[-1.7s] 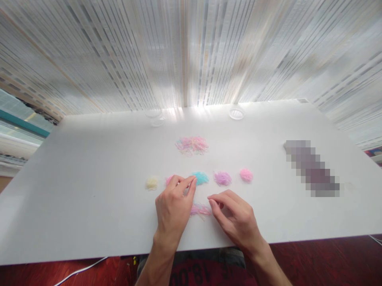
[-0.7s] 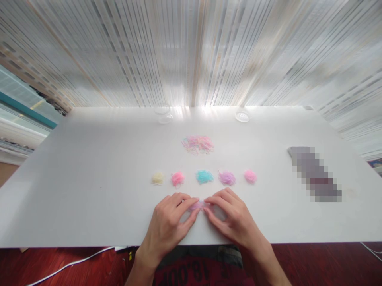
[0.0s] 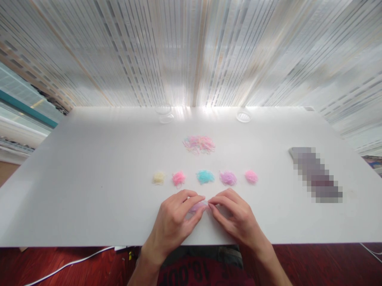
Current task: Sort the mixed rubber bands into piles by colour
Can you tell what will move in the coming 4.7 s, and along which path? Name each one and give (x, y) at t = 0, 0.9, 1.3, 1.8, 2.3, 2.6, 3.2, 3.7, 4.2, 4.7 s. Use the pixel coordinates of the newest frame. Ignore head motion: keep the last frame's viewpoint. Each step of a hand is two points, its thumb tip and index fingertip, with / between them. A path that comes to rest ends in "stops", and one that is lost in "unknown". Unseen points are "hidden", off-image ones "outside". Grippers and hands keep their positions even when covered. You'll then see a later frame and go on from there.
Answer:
purple rubber band: hidden hidden hidden (209, 204) (236, 188) (236, 182) (234, 181) hidden hidden hidden
right hand: (213, 204)/(208, 206) (214, 204)/(210, 201) (216, 204)/(211, 204) (215, 204)/(211, 206) (237, 190)/(235, 193) (239, 184)/(236, 186) (237, 185)/(235, 186) (240, 185)/(238, 187) (216, 203)/(211, 202) (220, 202)/(214, 200)

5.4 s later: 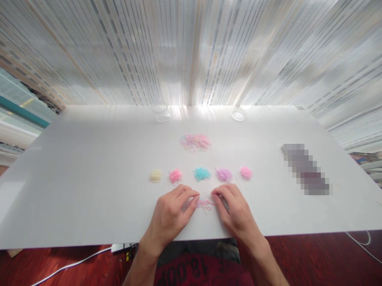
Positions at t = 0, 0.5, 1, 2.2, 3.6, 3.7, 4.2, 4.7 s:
purple rubber band: hidden hidden hidden (207, 204) (230, 174) (230, 174) hidden hidden
left hand: (195, 198)/(200, 197) (201, 201)/(205, 195) (202, 203)/(205, 203) (202, 207)/(205, 204) (199, 204)/(204, 203) (199, 204)/(203, 203) (189, 204)/(194, 202) (194, 204)/(197, 201)
right hand: (216, 195)/(212, 197) (217, 201)/(210, 201) (214, 206)/(211, 200) (212, 205)/(208, 204) (231, 177)/(231, 176) (233, 177)/(233, 176) (214, 202)/(208, 198) (209, 202)/(205, 201)

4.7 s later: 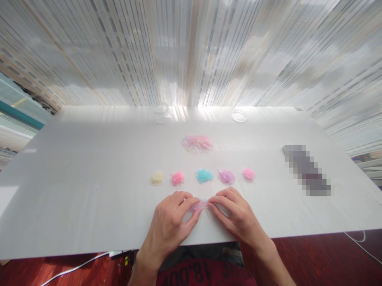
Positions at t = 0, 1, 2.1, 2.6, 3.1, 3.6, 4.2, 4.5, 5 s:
bright pink rubber band: hidden (205, 202) (179, 182) hidden hidden hidden hidden hidden hidden
light pink rubber band: hidden hidden hidden (213, 201) (255, 176) (253, 176) hidden hidden hidden
left hand: (197, 207)/(200, 203) (200, 206)/(204, 203) (176, 188)/(178, 190) (204, 204)/(208, 203) (193, 203)/(196, 201) (193, 203)/(196, 202) (191, 205)/(195, 201) (191, 211)/(195, 204) (197, 204)/(198, 203)
right hand: (212, 204)/(208, 204) (214, 204)/(210, 201) (218, 202)/(214, 200) (220, 203)/(214, 202) (259, 179)/(257, 178) (258, 178)/(257, 178) (249, 188)/(247, 187) (209, 211)/(206, 203) (206, 203)/(202, 200)

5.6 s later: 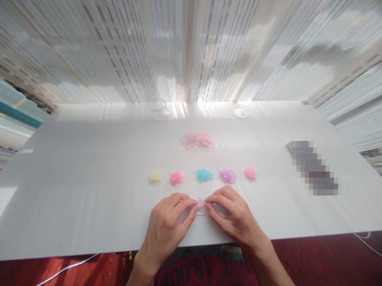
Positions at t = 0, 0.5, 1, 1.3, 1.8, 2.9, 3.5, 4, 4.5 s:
bright pink rubber band: hidden hidden hidden hidden (201, 204) (173, 181) hidden hidden hidden
light pink rubber band: hidden hidden hidden hidden hidden hidden (206, 203) (257, 173) hidden
left hand: (195, 206)/(197, 206) (197, 208)/(202, 206) (196, 207)/(200, 204) (197, 207)/(200, 204) (195, 206)/(199, 206) (170, 187)/(172, 184) (194, 206)/(200, 204) (194, 203)/(197, 200) (192, 204)/(196, 202)
right hand: (209, 204)/(205, 205) (209, 205)/(204, 202) (212, 205)/(208, 204) (212, 205)/(208, 204) (209, 207)/(205, 202) (211, 202)/(207, 201) (210, 204)/(208, 207) (262, 173)/(259, 173) (264, 174)/(260, 174)

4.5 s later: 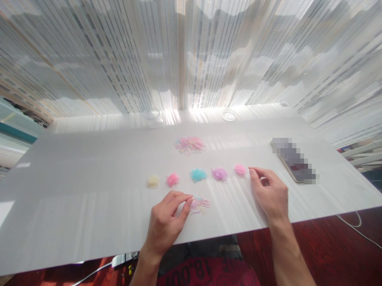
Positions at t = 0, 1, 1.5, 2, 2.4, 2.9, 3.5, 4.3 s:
purple rubber band: hidden hidden hidden hidden hidden hidden (200, 201) (217, 186)
right hand: (251, 170)/(248, 170) (221, 198)/(214, 194) (205, 203)/(201, 200) (200, 203)/(196, 202) (202, 204)/(198, 204) (201, 205)/(197, 204) (205, 202)/(201, 202) (219, 188)/(217, 188)

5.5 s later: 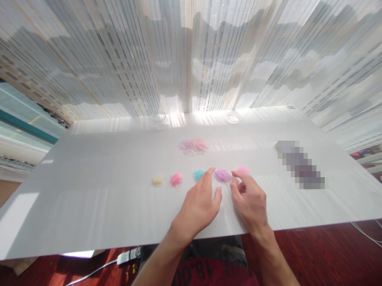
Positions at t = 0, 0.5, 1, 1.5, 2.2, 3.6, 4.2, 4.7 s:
pile of light pink rubber bands: (243, 171) (243, 171) (244, 172) (250, 171) stops
left hand: (217, 187)/(216, 168) (212, 183)/(210, 164) (216, 180)/(212, 166) (219, 179)/(215, 166) (222, 185)/(216, 169) (179, 202)/(182, 201) (189, 204)/(193, 197) (190, 202)/(194, 203)
right hand: (234, 179)/(230, 172) (239, 176)/(236, 162) (237, 172)/(233, 174) (241, 170)/(239, 172) (244, 169)/(241, 169) (216, 174)/(214, 171) (210, 189)/(204, 191) (199, 201)/(203, 205)

